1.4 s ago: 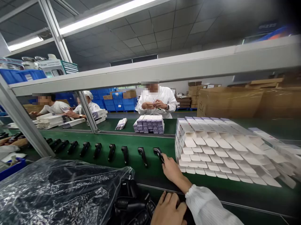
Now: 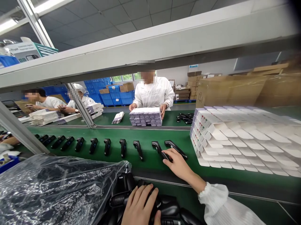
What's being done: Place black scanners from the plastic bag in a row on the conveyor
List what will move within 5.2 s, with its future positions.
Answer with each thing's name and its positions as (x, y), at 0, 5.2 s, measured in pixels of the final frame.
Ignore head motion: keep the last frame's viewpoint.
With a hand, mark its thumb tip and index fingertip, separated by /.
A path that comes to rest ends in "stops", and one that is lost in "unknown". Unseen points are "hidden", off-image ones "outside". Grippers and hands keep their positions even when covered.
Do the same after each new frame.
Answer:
black scanner: (167, 157) (180, 151)
right hand: (164, 161)/(160, 153) (125, 159)/(127, 154)

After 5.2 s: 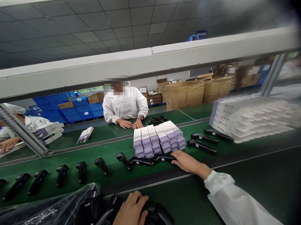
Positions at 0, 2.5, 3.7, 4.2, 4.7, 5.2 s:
black scanner: (165, 158) (127, 164) (102, 172) (102, 172) (137, 157) (138, 160)
right hand: (172, 162)/(169, 158) (137, 168)/(137, 163) (133, 163)/(133, 160) (134, 158)/(136, 153) (153, 157)/(154, 154) (128, 175)/(126, 173)

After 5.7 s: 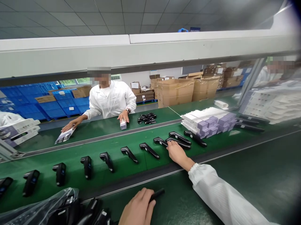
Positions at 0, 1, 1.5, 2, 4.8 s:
black scanner: hidden (160, 170) (166, 145) (171, 140) (171, 140)
right hand: (169, 148)/(168, 145) (162, 168)/(159, 162) (172, 151)/(171, 147) (169, 151)/(168, 146) (163, 153)/(158, 149)

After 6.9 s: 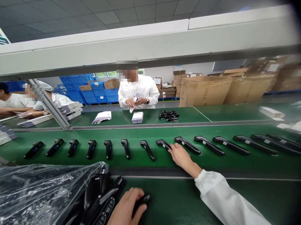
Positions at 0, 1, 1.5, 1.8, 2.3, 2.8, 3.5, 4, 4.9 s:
black scanner: (142, 201) (146, 183) (164, 148) (167, 152) stops
black scanner: hidden hidden (145, 182) (146, 179) (153, 150) (168, 150) stops
black scanner: hidden hidden hidden hidden hidden hidden (148, 168) (155, 147) (143, 155)
black scanner: hidden hidden hidden hidden hidden hidden (135, 189) (136, 191) (151, 150)
left hand: (145, 198)/(144, 193) (156, 180)/(156, 176) (150, 178)/(151, 176) (150, 179)/(149, 177) (113, 192)/(120, 180) (123, 182)/(127, 180) (135, 170)/(138, 165) (135, 193)/(142, 183) (145, 203)/(152, 193)
right hand: (170, 150)/(169, 146) (170, 177)/(170, 177) (173, 154)/(171, 150) (156, 171)/(154, 164) (161, 154)/(159, 148) (147, 164)/(145, 161) (152, 169)/(150, 168) (162, 152)/(163, 147) (156, 154)/(156, 149)

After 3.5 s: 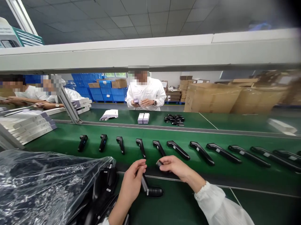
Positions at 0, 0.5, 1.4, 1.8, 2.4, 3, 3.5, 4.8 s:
black scanner: (160, 164) (163, 146) (159, 150) (159, 150) (159, 150) (159, 150) (159, 150) hidden
black scanner: (144, 183) (144, 185) (157, 149) (140, 147) (147, 147) (179, 151) stops
black scanner: hidden hidden hidden hidden hidden (154, 144) (160, 145) (176, 157)
black scanner: hidden hidden hidden hidden hidden (127, 169) (130, 170) (159, 146)
left hand: (144, 166)/(146, 162) (142, 187)/(149, 179) (152, 199)/(158, 190) (136, 174)/(137, 182) (111, 180)/(113, 173) (126, 175)/(129, 166) (128, 176)/(132, 166) (117, 192)/(120, 190)
right hand: (160, 167)/(157, 166) (168, 153)/(169, 147) (162, 154)/(162, 149) (146, 167)/(143, 160) (155, 153)/(154, 149) (161, 150)/(161, 147) (171, 154)/(167, 148) (165, 152)/(165, 148)

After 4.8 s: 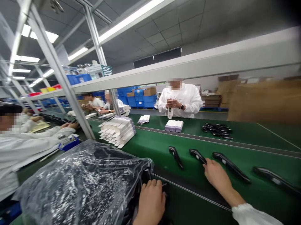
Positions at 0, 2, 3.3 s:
black scanner: (198, 157) (211, 168) hidden
clear plastic bag of scanners: (85, 184) (85, 184) (67, 218)
left hand: (159, 193)/(161, 192) outside (127, 213)/(114, 202)
right hand: (207, 166)/(206, 162) (205, 213)/(197, 196) unknown

